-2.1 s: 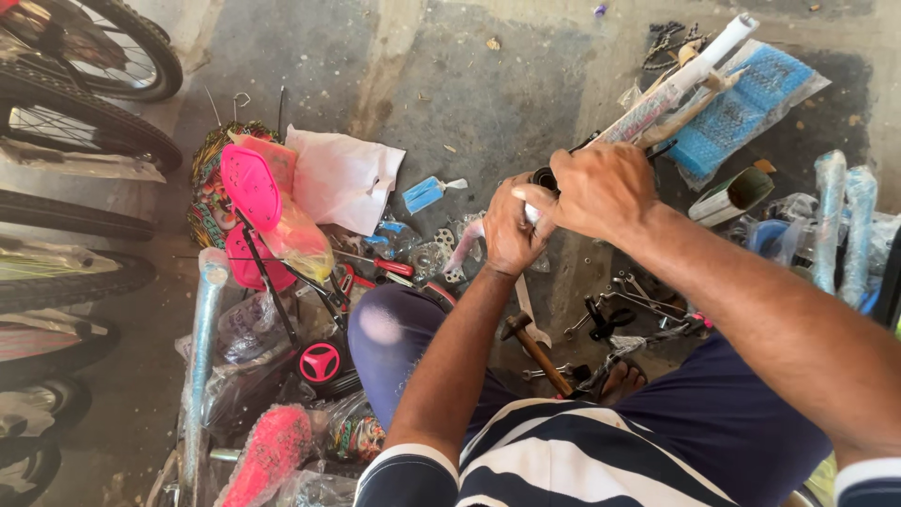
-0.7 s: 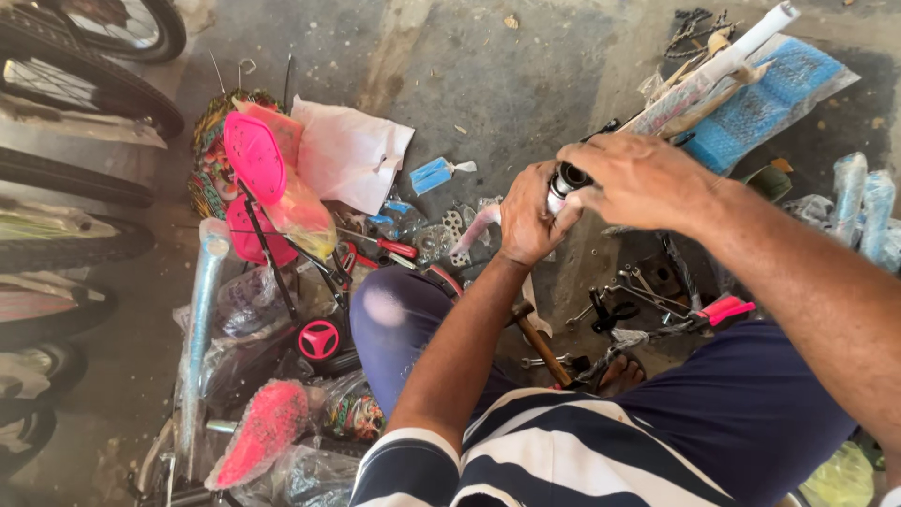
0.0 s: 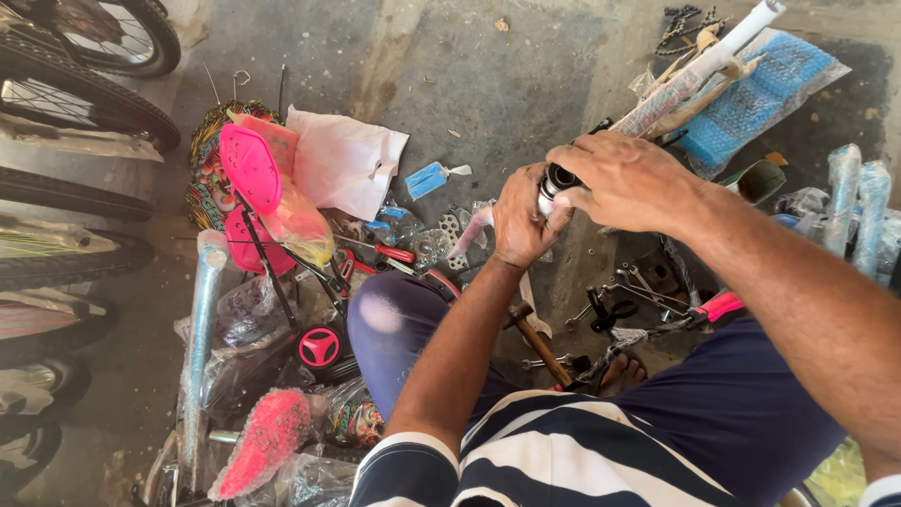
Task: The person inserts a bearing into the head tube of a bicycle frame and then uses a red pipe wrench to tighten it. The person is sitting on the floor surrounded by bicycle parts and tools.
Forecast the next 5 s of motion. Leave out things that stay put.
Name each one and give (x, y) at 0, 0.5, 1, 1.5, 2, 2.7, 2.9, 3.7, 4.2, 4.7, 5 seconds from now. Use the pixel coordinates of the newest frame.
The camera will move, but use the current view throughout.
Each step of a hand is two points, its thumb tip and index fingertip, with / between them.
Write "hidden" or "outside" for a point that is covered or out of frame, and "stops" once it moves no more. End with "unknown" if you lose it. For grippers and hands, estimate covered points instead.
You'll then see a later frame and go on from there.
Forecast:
right hand: (539, 197)/(554, 156) (557, 188)/(603, 175) (530, 182)/(555, 151) (552, 192)/(578, 164) (556, 191)/(550, 151) (536, 178)/(550, 151) (540, 173)/(573, 157) (554, 180)/(597, 166) (533, 183)/(560, 158) (531, 182)/(571, 166) (529, 195)/(555, 160)

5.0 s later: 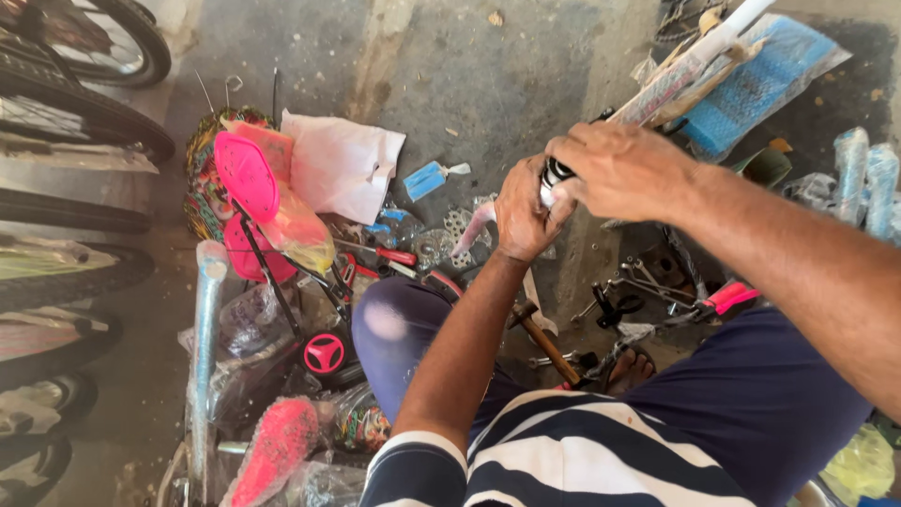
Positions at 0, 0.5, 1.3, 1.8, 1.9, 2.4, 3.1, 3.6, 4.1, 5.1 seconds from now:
pink and white bicycle frame: (664, 83) (651, 86) (656, 92) (653, 97) (652, 89) (651, 89) (635, 93) (642, 93) (634, 94) (657, 94)
pink bicycle fork: (479, 218) (481, 221) (470, 235) (497, 248) (494, 240) (495, 241) (490, 276) hidden hidden (472, 233)
left hand: (576, 195)/(546, 158) (576, 188)/(547, 151) (607, 163)/(578, 158) (598, 171)/(573, 164) (594, 180)/(572, 173) (590, 167)/(565, 160) (584, 211)/(525, 127) (607, 234)/(560, 140) (602, 245)/(564, 160) (550, 215)/(522, 181)
right hand: (527, 193)/(552, 157) (558, 233)/(567, 203) (488, 247)/(493, 225) (491, 245)/(495, 250) (489, 244)/(498, 253) (486, 241)/(490, 244) (488, 238)/(490, 222) (495, 221)/(484, 202) (501, 213)/(492, 200) (577, 204)/(583, 198)

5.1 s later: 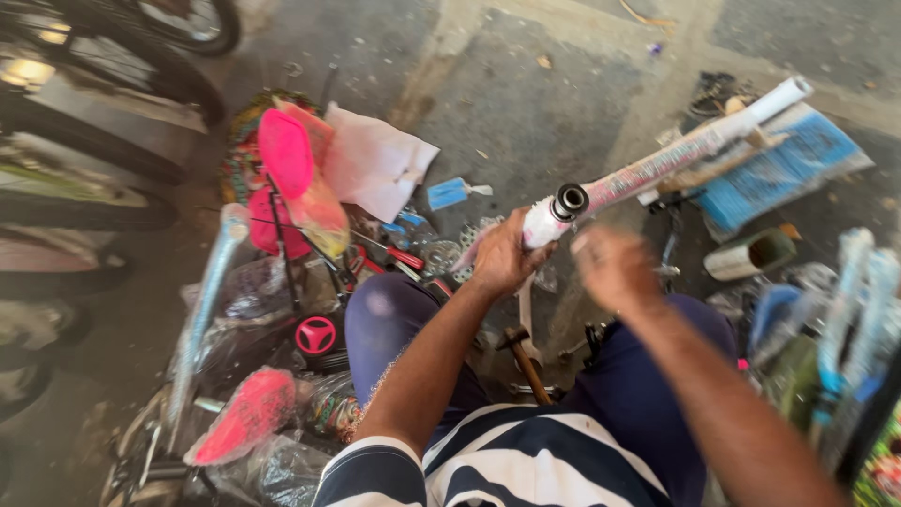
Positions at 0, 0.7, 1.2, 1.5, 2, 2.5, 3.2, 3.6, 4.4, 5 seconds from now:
pink and white bicycle frame: (676, 158) (687, 148) (700, 147) (698, 151) (682, 158) stops
black threaded headset bearing cup: (569, 201) (594, 195) (591, 198) (579, 202) (564, 203) stops
pink bicycle fork: (474, 251) (522, 249) (524, 251) (523, 260) (512, 262) stops
left hand: (552, 250)/(532, 212) (558, 269)/(526, 215) (556, 269)/(525, 215) (551, 272)/(520, 222) (544, 270)/(514, 222) stops
right hand: (580, 246)/(587, 241) (583, 220)/(595, 183) (582, 217)/(625, 201) (552, 214)/(587, 196) (555, 218)/(602, 211) (539, 227)/(563, 197) (538, 216)/(571, 198) (555, 221)/(598, 216) (534, 213)/(563, 192) (545, 225)/(570, 191)

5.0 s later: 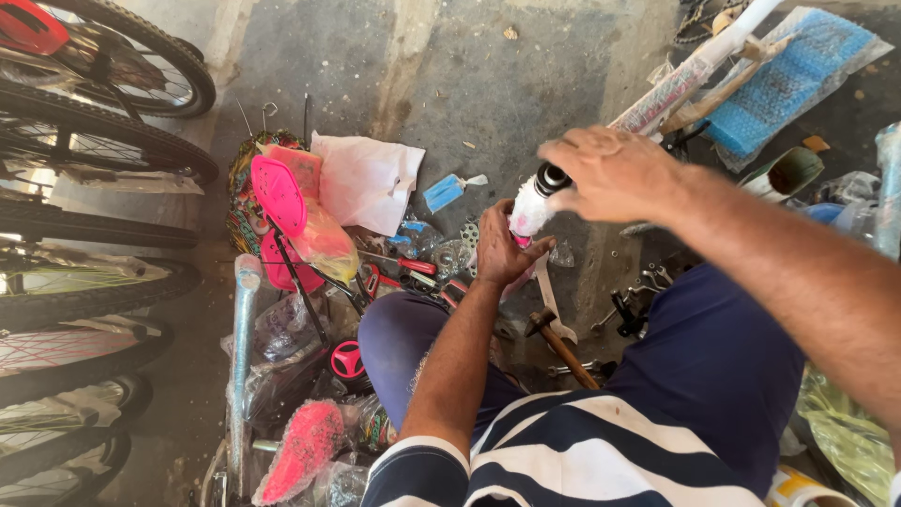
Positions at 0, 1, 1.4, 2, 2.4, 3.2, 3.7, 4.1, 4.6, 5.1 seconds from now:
right hand: (539, 202)/(558, 161) (533, 199)/(562, 162) (533, 202)/(548, 157) (529, 191)/(565, 160) (543, 192)/(577, 159) (538, 201)/(561, 166) (550, 188)/(596, 167) (534, 197)/(555, 156) (532, 189)/(573, 168) (535, 191)/(567, 157)

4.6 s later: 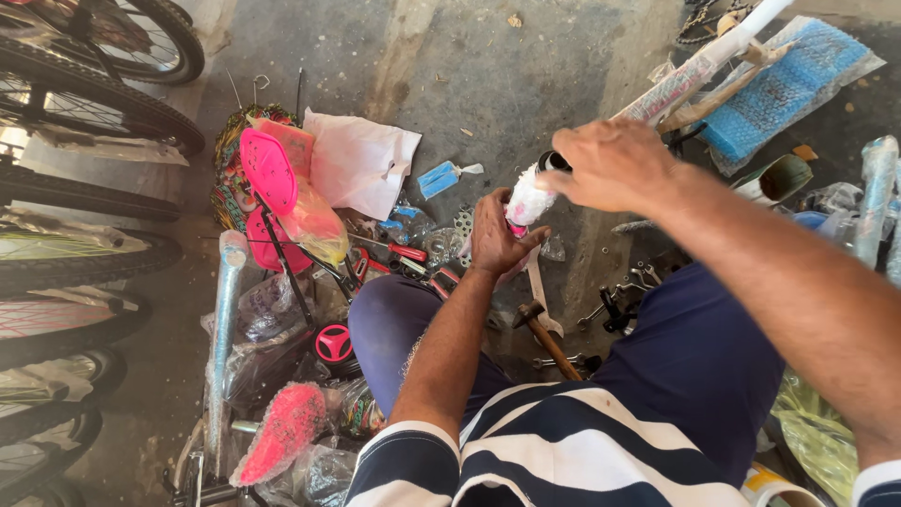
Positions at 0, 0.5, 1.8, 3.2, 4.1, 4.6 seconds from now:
right hand: (533, 182)/(574, 163) (536, 184)/(568, 152) (540, 183)/(583, 173) (526, 182)/(558, 148) (534, 190)/(558, 160) (544, 187)/(581, 167)

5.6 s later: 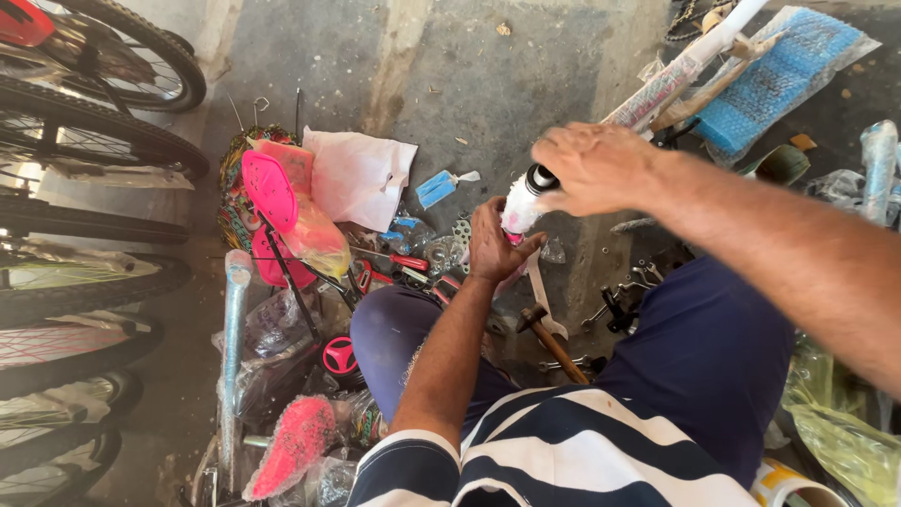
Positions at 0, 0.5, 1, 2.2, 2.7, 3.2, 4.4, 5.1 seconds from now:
pink and white bicycle frame: (656, 93) (657, 91) (658, 96) (650, 103) (638, 104) (640, 103) (642, 103) (636, 108)
pink bicycle fork: (514, 238) (513, 237) (514, 236) (479, 239) (471, 246) (476, 244) (505, 256) (509, 271)
left hand: (542, 238)/(503, 200) (542, 238)/(503, 199) (546, 242)/(503, 199) (590, 168)/(559, 160) (584, 173)/(552, 162) (582, 174)/(548, 165) (579, 183)/(560, 172) (581, 185)/(548, 170)
right hand: (523, 196)/(542, 158) (540, 202)/(569, 147) (573, 195)/(561, 147) (502, 267)/(499, 247) (500, 264)/(501, 239) (494, 266)/(497, 238) (504, 269)/(511, 248) (500, 267)/(505, 240)

